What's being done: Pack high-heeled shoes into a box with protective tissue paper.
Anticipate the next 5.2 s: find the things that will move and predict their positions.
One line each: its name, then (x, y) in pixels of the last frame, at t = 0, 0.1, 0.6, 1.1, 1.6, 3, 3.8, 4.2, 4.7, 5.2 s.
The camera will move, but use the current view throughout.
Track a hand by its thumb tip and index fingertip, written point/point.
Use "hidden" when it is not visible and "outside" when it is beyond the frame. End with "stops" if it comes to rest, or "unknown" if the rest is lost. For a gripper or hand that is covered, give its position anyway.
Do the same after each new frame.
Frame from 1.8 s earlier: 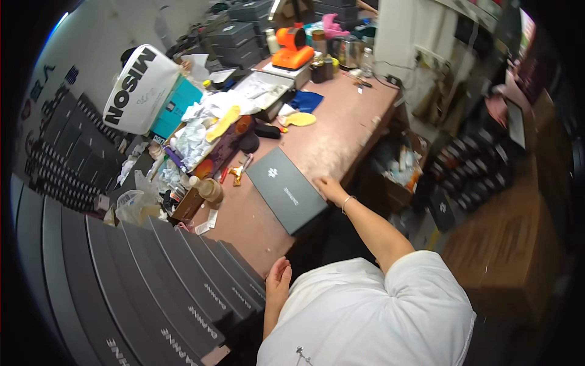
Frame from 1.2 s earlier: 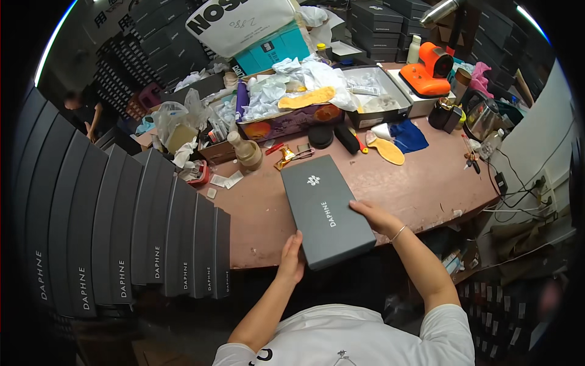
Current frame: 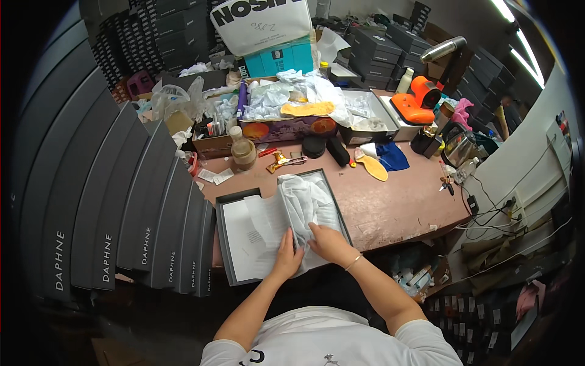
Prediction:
grey shoebox base: (315, 218) (320, 219) (314, 217) (314, 217) (314, 217) (302, 219) (301, 212) stops
white ribbed foam sheet: (272, 224) (272, 225) (273, 215) (301, 219) (322, 214) (303, 218) (323, 200) stops
black high-heeled shoe: hidden hidden (315, 205) (315, 205) (315, 205) (315, 205) (309, 210) (274, 219) (288, 220) (307, 192)
black high-heeled shoe: (306, 203) (317, 199) (369, 181) stops
white translucent shoe bag: hidden hidden (315, 199) (315, 199) (315, 199) (315, 199) (309, 210) (272, 218) (284, 219) (288, 188)
white translucent shoe bag: (306, 203) (317, 199) (369, 181) stops
left hand: (302, 248)/(288, 227) (300, 243)/(290, 223) (302, 243)/(300, 228) (318, 221)/(306, 213) (321, 241)/(309, 229) (288, 230)/(274, 220) (283, 217)/(301, 214) (270, 226)/(275, 220) (229, 192)/(241, 187) (225, 146)/(234, 141)
right hand: (311, 241)/(311, 227) (309, 238)/(313, 230) (369, 217)/(371, 209) (332, 216)/(333, 212) (369, 202)/(366, 199) (325, 215)/(329, 205) (317, 194)/(314, 188) (307, 248)/(301, 232) (330, 236)/(324, 216) (347, 214)/(337, 210)

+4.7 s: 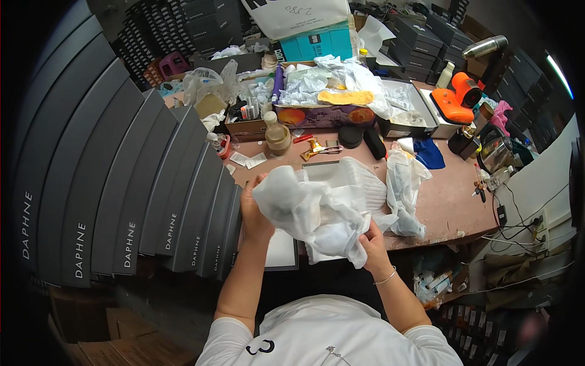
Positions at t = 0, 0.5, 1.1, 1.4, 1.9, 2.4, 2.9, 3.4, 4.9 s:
black high-heeled shoe: (315, 215) (343, 188) (374, 170) (331, 232) (300, 243) (288, 230) (303, 244) (284, 231) (297, 262)
white translucent shoe bag: (313, 212) (320, 180) (263, 175) (276, 187) stops
crumpled tissue wad: hidden hidden (385, 176) (344, 226) (298, 227) (329, 213) stops
white cardboard toe insert: hidden hidden hidden hidden hidden (284, 222) (301, 235) hidden (325, 188)
left hand: (257, 180)/(270, 176) (254, 135)/(264, 130) (209, 208)/(200, 202) (284, 204)/(309, 212) (274, 243)/(302, 235) (264, 223)/(293, 225) (287, 239)/(310, 242) (259, 227)/(288, 224) (272, 224)/(273, 213)
right hand: (357, 234)/(353, 212) (377, 211)/(368, 206) (411, 188)/(404, 186) (367, 190)/(359, 194) (293, 254)/(296, 210) (326, 221)/(330, 202) (307, 243)/(307, 239) (329, 223)/(331, 207) (285, 242)/(283, 236)

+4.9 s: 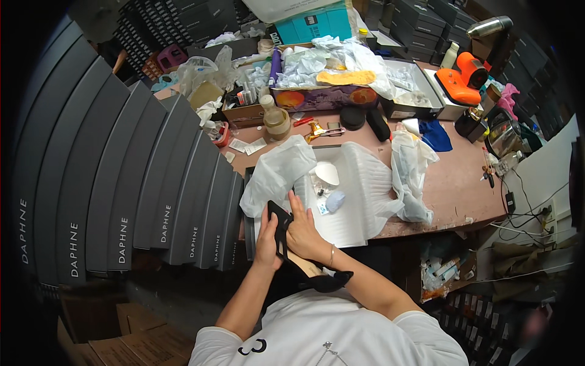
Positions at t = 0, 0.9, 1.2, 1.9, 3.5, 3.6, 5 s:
black high-heeled shoe: (297, 252) (285, 248) (296, 261) (294, 236) (291, 224) (294, 224) (287, 230)
crumpled tissue wad: (335, 200) (325, 201) hidden hidden (303, 222) (297, 221) hidden
white cardboard toe insert: (326, 174) (326, 174) (324, 173) (290, 222) (289, 212) (292, 211) hidden
left hand: (272, 212)/(274, 200) (266, 208)/(282, 201) (278, 250)/(304, 247) (283, 225)/(302, 230) (276, 222)/(296, 220) (279, 223)/(298, 221) (296, 222)/(320, 213)
right hand: (286, 230)/(285, 224) (320, 208)/(324, 193) (332, 187)/(335, 182) (325, 168)/(325, 165) (312, 225)/(313, 212) (307, 227)/(309, 214) (300, 274)/(294, 256)

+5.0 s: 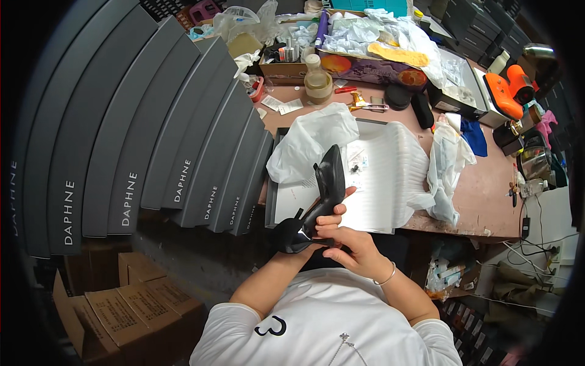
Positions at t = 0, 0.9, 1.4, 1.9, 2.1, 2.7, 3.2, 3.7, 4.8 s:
black high-heeled shoe: (318, 203) (322, 122) (332, 120) (324, 163) (315, 172) (314, 170) (299, 154) stops
black high-heeled shoe: (447, 172) (447, 172) (447, 172) (447, 172) (447, 172) (447, 172) (479, 176) (452, 156) (401, 153)
white translucent shoe bag: (447, 172) (447, 172) (447, 172) (447, 172) (447, 172) (447, 172) (479, 176) (452, 156) (328, 145)
black oblong shoe sponge: (421, 110) (419, 118) (418, 116) (397, 202) (360, 209) (418, 131) (425, 129) stops
left hand: (327, 195)/(354, 190) (336, 126)/(336, 119) (337, 116)/(343, 113) (324, 163)/(350, 177) (307, 179)/(338, 193) (313, 165)/(320, 179) (364, 205)/(359, 169) (412, 249)/(405, 178) (239, 168)/(263, 142)
right hand: (324, 254)/(322, 234) (420, 117)/(427, 111) (417, 108)/(415, 92) (394, 223)/(392, 209) (375, 228)/(366, 218) (426, 138)/(437, 120) (458, 190)/(462, 188) (436, 199)/(435, 189) (415, 180)/(422, 174)

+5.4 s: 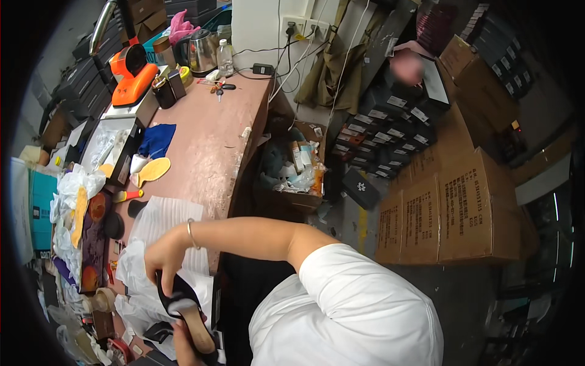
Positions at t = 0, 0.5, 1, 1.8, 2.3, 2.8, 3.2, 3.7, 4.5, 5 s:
black high-heeled shoe: (187, 313) (183, 337) (191, 336) (196, 329) (208, 317) (194, 290) (195, 316) (201, 333) (211, 339) (222, 329)
crumpled tissue wad: (181, 305) (168, 324) (154, 344) (157, 294) (157, 302) stops
white cardboard toe insert: hidden hidden hidden (178, 330) (183, 327) (168, 318) (155, 311) (140, 301) stops
left hand: (166, 324)/(182, 313) (162, 341)/(168, 325) (165, 352)/(166, 331) (170, 349)/(174, 327) (181, 340)/(181, 322) (175, 333)/(177, 315) (176, 347)/(176, 326) (165, 360)/(160, 343) (162, 351)/(157, 340) (164, 345)/(157, 338)
right hand: (170, 299)/(166, 287) (176, 336)/(166, 329) (185, 341)/(153, 332) (174, 292)/(160, 290) (195, 326)/(189, 325) (187, 319)/(182, 320) (162, 284)/(149, 288) (199, 360)/(191, 345) (206, 345)/(199, 342) (192, 343)/(189, 334)

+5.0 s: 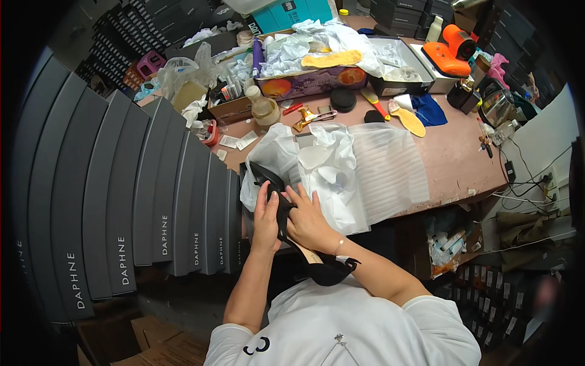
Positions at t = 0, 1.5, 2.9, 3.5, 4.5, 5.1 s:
black high-heeled shoe: (302, 242) (298, 239) (292, 225) (300, 228) (303, 223) (309, 223)
crumpled tissue wad: (340, 181) (340, 181) (331, 177) (291, 210) (300, 211) (303, 203)
white cardboard toe insert: (314, 157) (290, 223) (284, 208) (291, 206) (298, 206) (301, 198)
left hand: (271, 193)/(269, 180) (288, 228)/(289, 218) (275, 210)/(298, 214) (282, 215)/(301, 213) (294, 217)/(301, 209) (310, 219)/(321, 218)
right hand: (285, 221)/(289, 215) (301, 236)/(297, 221) (333, 182)/(332, 169) (300, 230)/(293, 221) (303, 222)/(303, 188) (311, 203)/(310, 168)

